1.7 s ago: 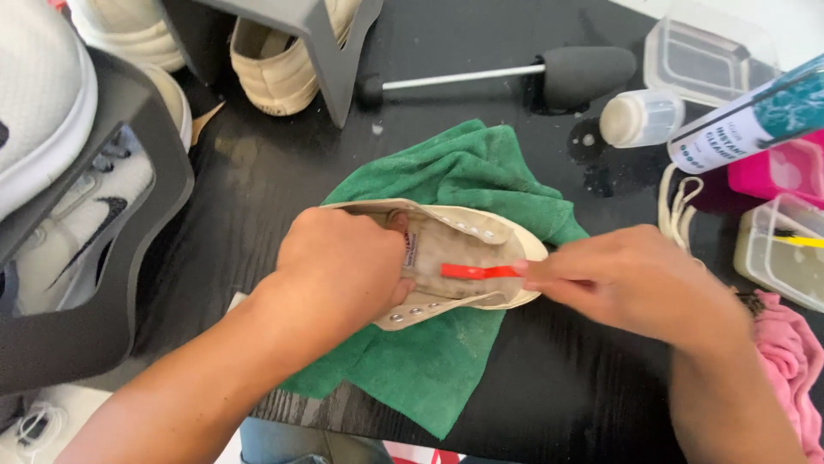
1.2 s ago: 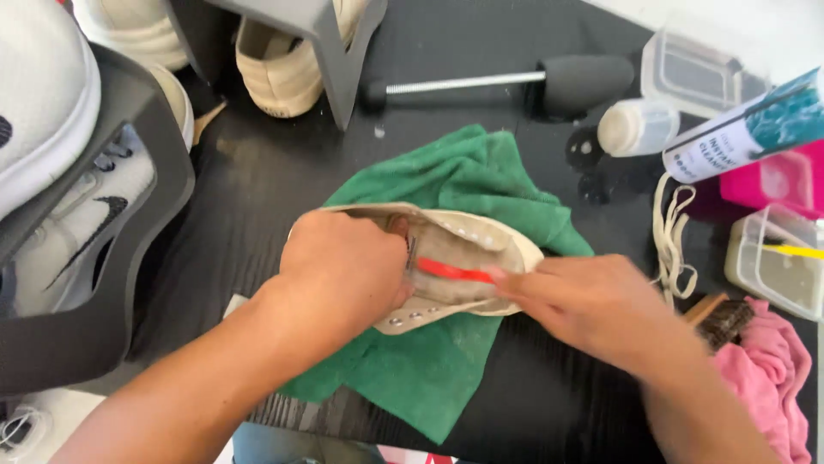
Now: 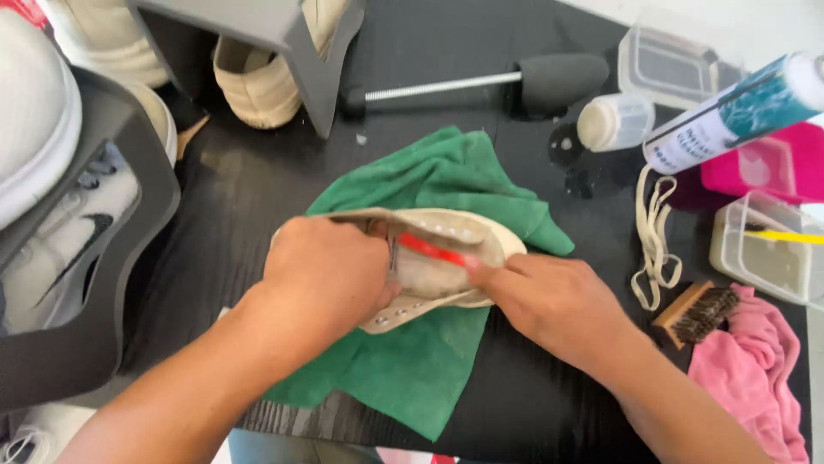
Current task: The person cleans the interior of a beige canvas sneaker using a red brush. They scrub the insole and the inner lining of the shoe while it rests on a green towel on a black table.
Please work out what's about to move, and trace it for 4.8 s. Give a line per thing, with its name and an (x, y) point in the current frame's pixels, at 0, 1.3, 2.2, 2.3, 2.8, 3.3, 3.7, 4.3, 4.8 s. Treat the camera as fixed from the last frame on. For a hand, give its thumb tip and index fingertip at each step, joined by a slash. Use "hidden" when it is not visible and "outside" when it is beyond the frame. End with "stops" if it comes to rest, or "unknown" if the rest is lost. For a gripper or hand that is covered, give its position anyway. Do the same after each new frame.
red brush: (456, 259) (492, 269) (466, 259) (518, 293) (490, 284) (524, 303) (491, 288) (491, 291) (524, 310)
left hand: (394, 285)/(355, 267) (394, 292)/(359, 286) (395, 290)/(371, 274) (392, 285)/(371, 277) (374, 275)/(376, 250) (365, 278)/(371, 259) (394, 286)/(382, 248) (390, 286)/(374, 257) (394, 286)/(372, 266)
right hand: (494, 275)/(483, 279) (523, 301)/(510, 288) (516, 300)/(492, 280) (558, 333)/(561, 326) (536, 324)/(511, 300) (575, 345)/(546, 318) (520, 317)/(513, 305) (523, 325)/(508, 304) (583, 359)/(545, 317)

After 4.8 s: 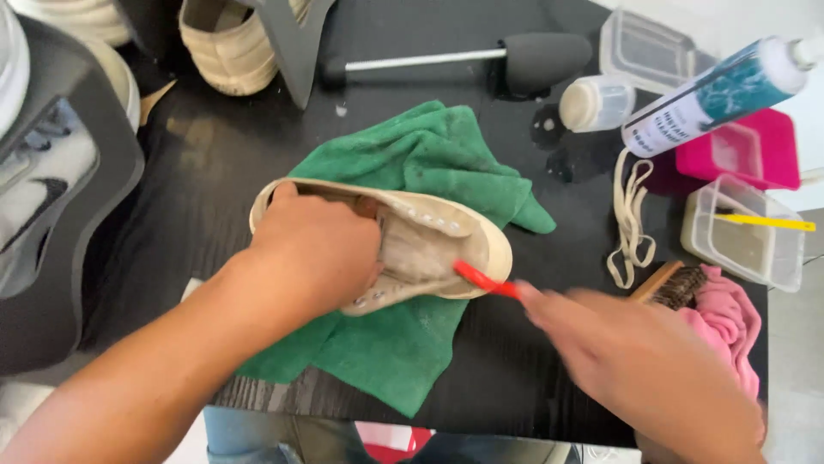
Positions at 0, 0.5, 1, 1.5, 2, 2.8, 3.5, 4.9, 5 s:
red brush: (505, 289) (508, 292) (473, 266) (491, 270) (524, 246) (496, 247) (493, 241) (506, 258) (489, 210)
left hand: (375, 264)/(353, 244) (374, 265)/(348, 249) (372, 258)/(355, 233) (370, 263)/(356, 238) (375, 259)/(341, 241) (432, 292)/(447, 211) (445, 266)/(440, 221) (444, 257)/(451, 209) (442, 258)/(439, 215)
right hand: (561, 335)/(525, 296) (560, 339)/(522, 303) (530, 313)/(489, 274) (550, 311)/(510, 282) (569, 278)/(544, 265) (509, 305)/(503, 274) (506, 297)/(497, 269) (526, 322)/(519, 274) (508, 268)/(498, 228)

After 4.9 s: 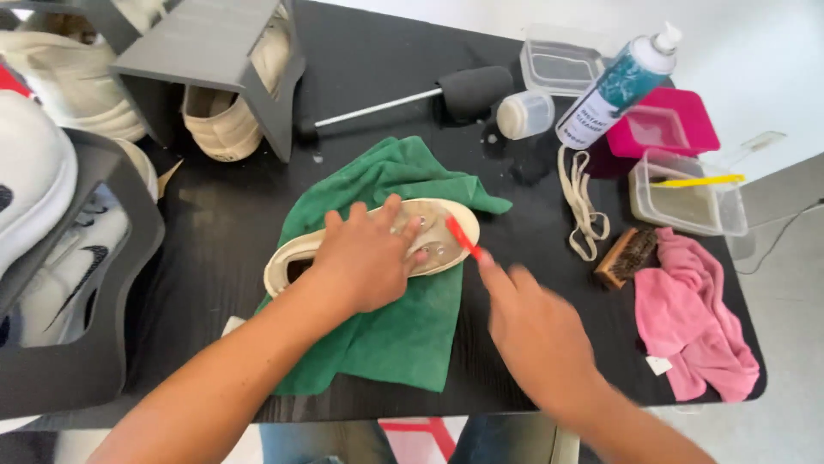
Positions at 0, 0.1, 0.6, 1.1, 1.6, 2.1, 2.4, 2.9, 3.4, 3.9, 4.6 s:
beige canvas sneaker: (373, 247) (372, 248) (370, 248) (370, 248) (374, 250) (373, 250) (376, 253) (379, 248) (391, 252) (416, 265) (423, 272)
red brush: (471, 247) (446, 211) (474, 254) (453, 227) (481, 245) (466, 235) (461, 223) (636, 210) (713, 219) (733, 208) (528, 267)
left hand: (418, 255)/(418, 218) (416, 256)/(409, 226) (417, 255)/(410, 226) (416, 253)/(408, 224) (420, 256)/(411, 226) (419, 256)/(409, 227) (423, 261)/(413, 231) (419, 275)/(419, 225) (373, 283)/(337, 257) (390, 304)/(335, 272) (432, 280)/(406, 277)
right hand: (500, 298)/(485, 259) (473, 254)/(456, 223) (515, 299)/(488, 282) (482, 272)/(462, 248) (503, 264)/(507, 271) (487, 268)/(483, 260) (493, 259)/(475, 239) (659, 230)/(640, 221) (725, 229)/(716, 234) (750, 223)/(738, 222) (543, 285)/(526, 284)

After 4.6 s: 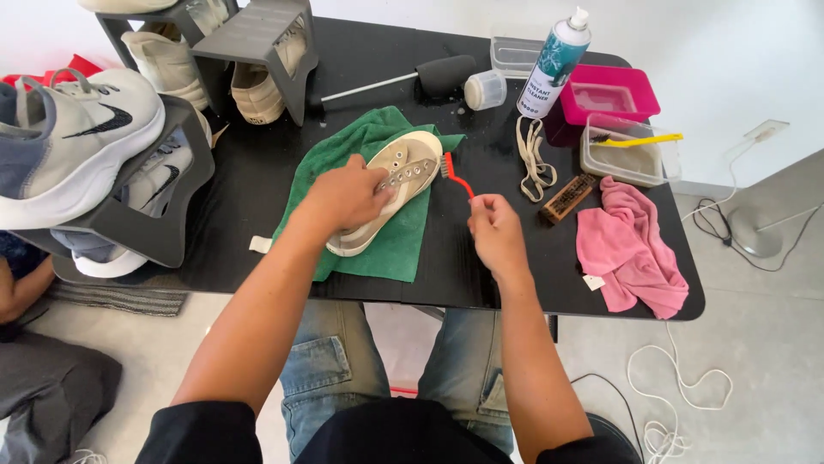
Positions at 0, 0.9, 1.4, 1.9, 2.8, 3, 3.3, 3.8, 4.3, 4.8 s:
beige canvas sneaker: (386, 191) (410, 191) (399, 159) (358, 181) (364, 177) (364, 174) (364, 180) (366, 179) (363, 181) (361, 185)
red brush: (467, 189) (480, 226) (493, 213) (455, 227) (449, 175) (445, 178) (440, 173) (438, 174) (440, 164) (440, 158)
left hand: (391, 194)/(376, 197) (426, 221)/(409, 227) (435, 155)/(416, 187) (422, 211)/(401, 211) (437, 137)/(431, 158) (447, 130)/(437, 162) (437, 132)/(429, 156) (437, 125)/(426, 152) (434, 127)/(424, 154) (431, 129)/(424, 156)
right hand: (478, 202)/(468, 205) (491, 234)/(480, 232) (502, 224)/(488, 223) (463, 244)/(460, 234) (452, 184)/(448, 182) (445, 190)/(444, 187) (439, 184)/(437, 181) (438, 186)/(433, 186) (442, 173)/(438, 181) (441, 165)/(438, 168)

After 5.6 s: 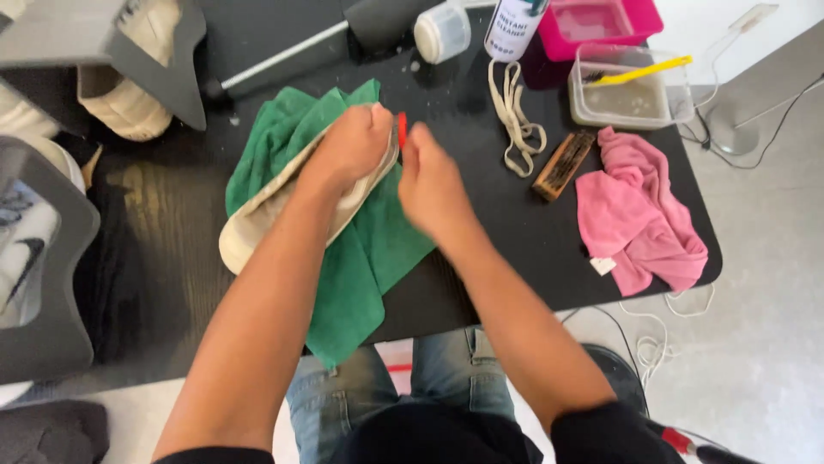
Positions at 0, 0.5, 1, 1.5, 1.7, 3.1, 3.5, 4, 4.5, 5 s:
beige canvas sneaker: (309, 191) (306, 191) (300, 191) (299, 191) (298, 189) (303, 189) (305, 180) (334, 201) (376, 226) (327, 188)
red brush: (403, 139) (401, 134) (393, 160) (392, 154) (392, 157) (371, 184) (378, 212) (457, 223) (498, 235) (643, 94)
left hand: (384, 105)/(383, 142) (379, 108)/(382, 141) (376, 112)/(379, 144) (375, 109)/(376, 141) (373, 107)/(370, 137) (364, 99)/(365, 133) (354, 93)/(358, 123) (357, 130)/(365, 169) (403, 170)/(374, 224) (428, 205)/(384, 214)
right hand: (407, 149)/(408, 154) (406, 146)/(405, 150) (400, 173)/(398, 181) (398, 172)/(399, 178) (395, 171)/(394, 180) (371, 203)/(371, 211) (375, 217)/(373, 218) (466, 227)/(450, 220) (512, 249)/(494, 226) (642, 108)/(643, 101)

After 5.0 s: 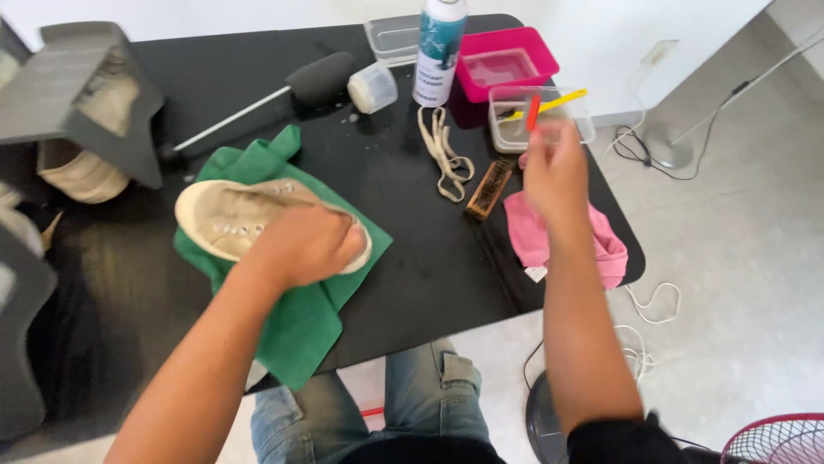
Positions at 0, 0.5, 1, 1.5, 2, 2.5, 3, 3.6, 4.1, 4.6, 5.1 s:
beige canvas sneaker: (273, 227) (271, 223) (273, 217) (257, 195) (264, 208) (265, 211) (258, 218) stops
red brush: (533, 125) (498, 69) (494, 67) (526, 58) (442, 178) (374, 209) (367, 216) (364, 197) (367, 207) (366, 210) (360, 201)
left hand: (365, 234)/(330, 247) (369, 239)/(334, 257) (366, 236)/(332, 252) (333, 170)/(313, 204) (353, 182)/(354, 203) (360, 183)/(347, 212) (349, 178)/(343, 210) (352, 175)/(344, 209) (355, 177)/(348, 207) (340, 169)/(341, 213) (334, 167)/(335, 202)
right hand: (533, 136)/(535, 130) (501, 74)/(501, 70) (488, 77)/(493, 77) (527, 64)/(524, 68) (444, 170)/(439, 168) (374, 217)/(378, 235) (367, 227)/(373, 245) (366, 205)/(374, 218) (371, 218)/(376, 229) (371, 218)/(376, 242) (366, 215)/(371, 229)

